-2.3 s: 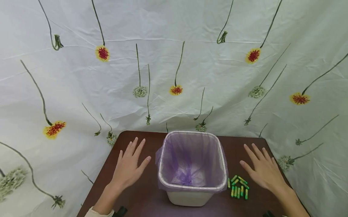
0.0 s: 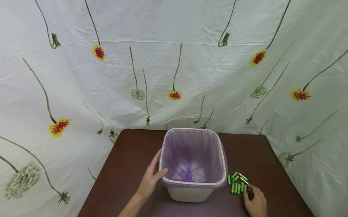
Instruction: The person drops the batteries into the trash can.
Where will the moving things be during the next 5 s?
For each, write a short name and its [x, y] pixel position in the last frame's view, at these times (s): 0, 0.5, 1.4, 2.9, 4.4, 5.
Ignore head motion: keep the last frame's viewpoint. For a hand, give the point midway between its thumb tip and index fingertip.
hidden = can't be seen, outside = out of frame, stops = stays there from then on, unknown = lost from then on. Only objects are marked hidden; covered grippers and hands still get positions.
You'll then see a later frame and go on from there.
green and gold battery: [245, 189] [248, 190] [253, 188] [226, 137] [196, 165] [196, 165]
right hand: [240, 188] [241, 191] [247, 187] [219, 139] [197, 131] [211, 133]

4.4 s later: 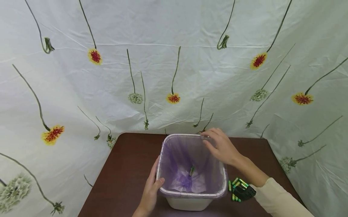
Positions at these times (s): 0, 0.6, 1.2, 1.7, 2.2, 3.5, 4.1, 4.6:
right hand: [195, 138] [209, 140] [224, 147] [234, 156] [237, 162] [240, 191] stops

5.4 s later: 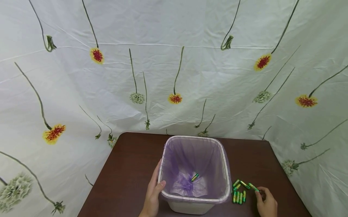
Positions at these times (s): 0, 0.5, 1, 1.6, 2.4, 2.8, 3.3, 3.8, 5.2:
green and gold battery: [254, 187] [252, 177] [247, 158] [233, 146] [206, 140] [200, 185] stops
right hand: [250, 190] [248, 178] [244, 161] [229, 148] [201, 140] [202, 139] [209, 143] [222, 147] [237, 171]

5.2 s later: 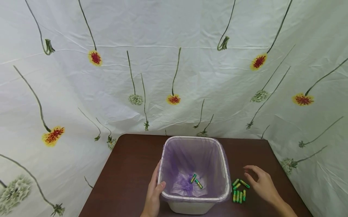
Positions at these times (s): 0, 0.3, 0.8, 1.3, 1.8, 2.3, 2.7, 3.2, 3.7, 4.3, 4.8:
green and gold battery: [244, 195] [244, 195] [244, 195] [245, 195] [248, 196] [249, 195] [250, 194] [252, 193] [255, 188] [254, 177] [249, 166]
right hand: [236, 170] [237, 177] [237, 190] [237, 193] [241, 195] [242, 194] [243, 194] [245, 192] [248, 187] [245, 175] [240, 164]

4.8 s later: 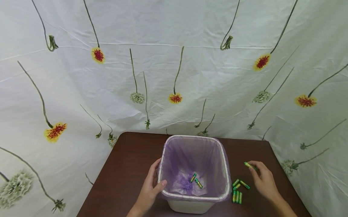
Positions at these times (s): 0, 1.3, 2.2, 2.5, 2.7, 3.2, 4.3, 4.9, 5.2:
green and gold battery: [250, 166] [223, 147] [200, 138] [179, 177] stops
right hand: [241, 165] [215, 147] [192, 140] [190, 137] [193, 136] [199, 138] [218, 145] [226, 153] [230, 158]

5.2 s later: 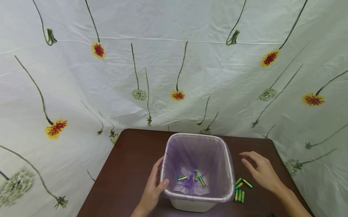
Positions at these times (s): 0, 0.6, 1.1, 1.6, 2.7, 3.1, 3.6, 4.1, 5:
green and gold battery: [243, 197] [243, 197] [243, 197] [243, 196] [249, 198] [250, 197] [252, 194] [248, 187] [244, 165]
right hand: [233, 157] [237, 176] [237, 186] [237, 192] [242, 195] [242, 194] [243, 190] [240, 184] [236, 163]

